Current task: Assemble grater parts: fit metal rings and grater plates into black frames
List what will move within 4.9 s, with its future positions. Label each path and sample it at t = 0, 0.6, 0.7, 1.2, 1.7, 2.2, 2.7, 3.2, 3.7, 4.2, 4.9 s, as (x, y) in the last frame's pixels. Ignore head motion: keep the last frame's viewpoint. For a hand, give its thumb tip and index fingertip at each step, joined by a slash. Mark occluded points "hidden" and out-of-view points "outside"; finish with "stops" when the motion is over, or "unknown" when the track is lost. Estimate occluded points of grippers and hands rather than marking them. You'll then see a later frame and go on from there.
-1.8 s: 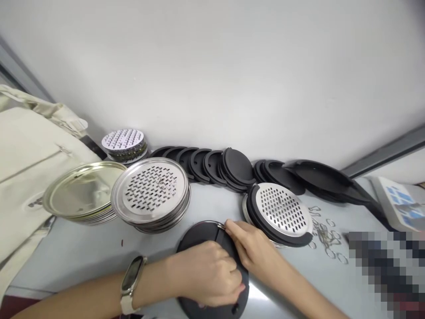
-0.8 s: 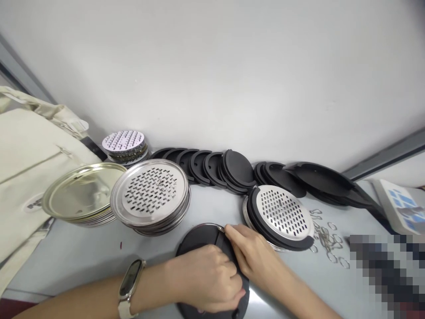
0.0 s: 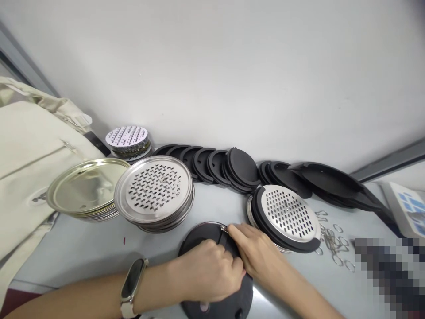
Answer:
left hand: (238, 273)/(229, 272) (234, 277)/(228, 272) (234, 277)/(227, 272) (238, 276)/(228, 272) (236, 271)/(219, 268) (232, 262)/(225, 264) (234, 263)/(225, 264) (235, 262)/(225, 264) (229, 262)/(226, 265) stops
right hand: (240, 243)/(232, 246) (239, 240)/(231, 241) (238, 239)/(231, 240) (240, 236)/(234, 242) (236, 234)/(240, 243) (235, 233)/(240, 242) (236, 235)/(240, 242) (240, 238)/(241, 244) (241, 240)/(238, 246) stops

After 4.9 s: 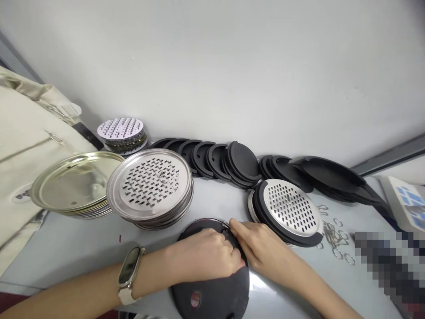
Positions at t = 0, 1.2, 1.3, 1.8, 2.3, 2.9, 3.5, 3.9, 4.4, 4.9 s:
left hand: (228, 259)/(227, 262) (229, 259)/(227, 263) (230, 259)/(227, 263) (229, 262)/(226, 264) (236, 261)/(226, 262) (237, 261)/(227, 262) (237, 262)/(226, 263) (237, 262)/(226, 263) (236, 263)/(226, 264) (232, 262)/(225, 267)

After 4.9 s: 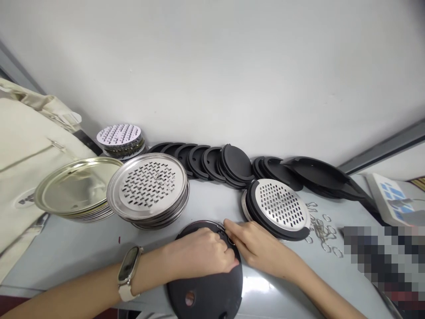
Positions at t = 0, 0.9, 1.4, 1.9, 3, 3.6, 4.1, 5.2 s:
round black plastic frame: (205, 272) (200, 260) stops
left hand: (227, 259)/(220, 263) (224, 249)/(214, 250) (229, 251)/(218, 251) stops
right hand: (235, 237)/(236, 243) (229, 229)/(230, 236) (228, 227)/(235, 238) stops

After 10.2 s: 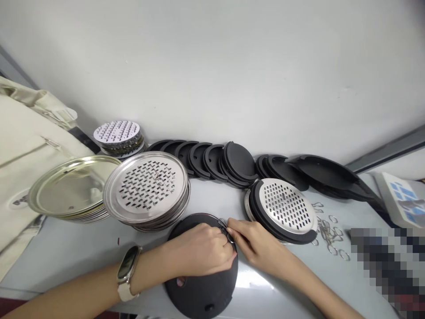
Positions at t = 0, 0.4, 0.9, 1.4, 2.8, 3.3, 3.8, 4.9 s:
small metal ring: (224, 224) (224, 224) (224, 224) (223, 221) (228, 216) (223, 225) (223, 224) (224, 228)
right hand: (230, 230)/(238, 242) (233, 231)/(236, 243) (232, 231)/(237, 242) (230, 230)/(235, 243) (234, 217)/(243, 236) (228, 227)/(240, 243) (229, 227)/(242, 242) (229, 232)/(242, 248)

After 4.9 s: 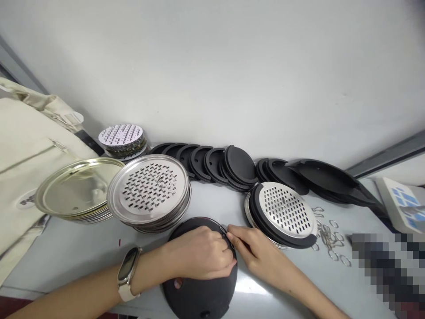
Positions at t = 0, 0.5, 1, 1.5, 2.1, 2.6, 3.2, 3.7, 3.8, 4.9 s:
round black plastic frame: (200, 269) (200, 269) (200, 269) (200, 269) (200, 268) (200, 269) (200, 269) (201, 268) (201, 267) (226, 265)
small metal ring: (224, 230) (225, 229) (225, 228) (225, 229) (225, 230) (224, 230) (223, 231) (226, 231) (226, 230) (236, 232)
left hand: (231, 261)/(219, 260) (232, 261)/(219, 261) (231, 260)/(219, 261) (230, 260)/(220, 261) (231, 262)/(220, 260) (231, 261)/(221, 260) (230, 262)/(222, 260) (223, 219)/(223, 228) (225, 221)/(225, 230) (228, 225)/(233, 230)
right hand: (230, 234)/(242, 250) (230, 233)/(242, 250) (231, 234)/(241, 249) (230, 234)/(240, 250) (232, 234)/(241, 250) (231, 235)/(241, 252) (230, 237)/(240, 254) (230, 238)/(239, 255) (230, 238)/(238, 255) (255, 311)/outside

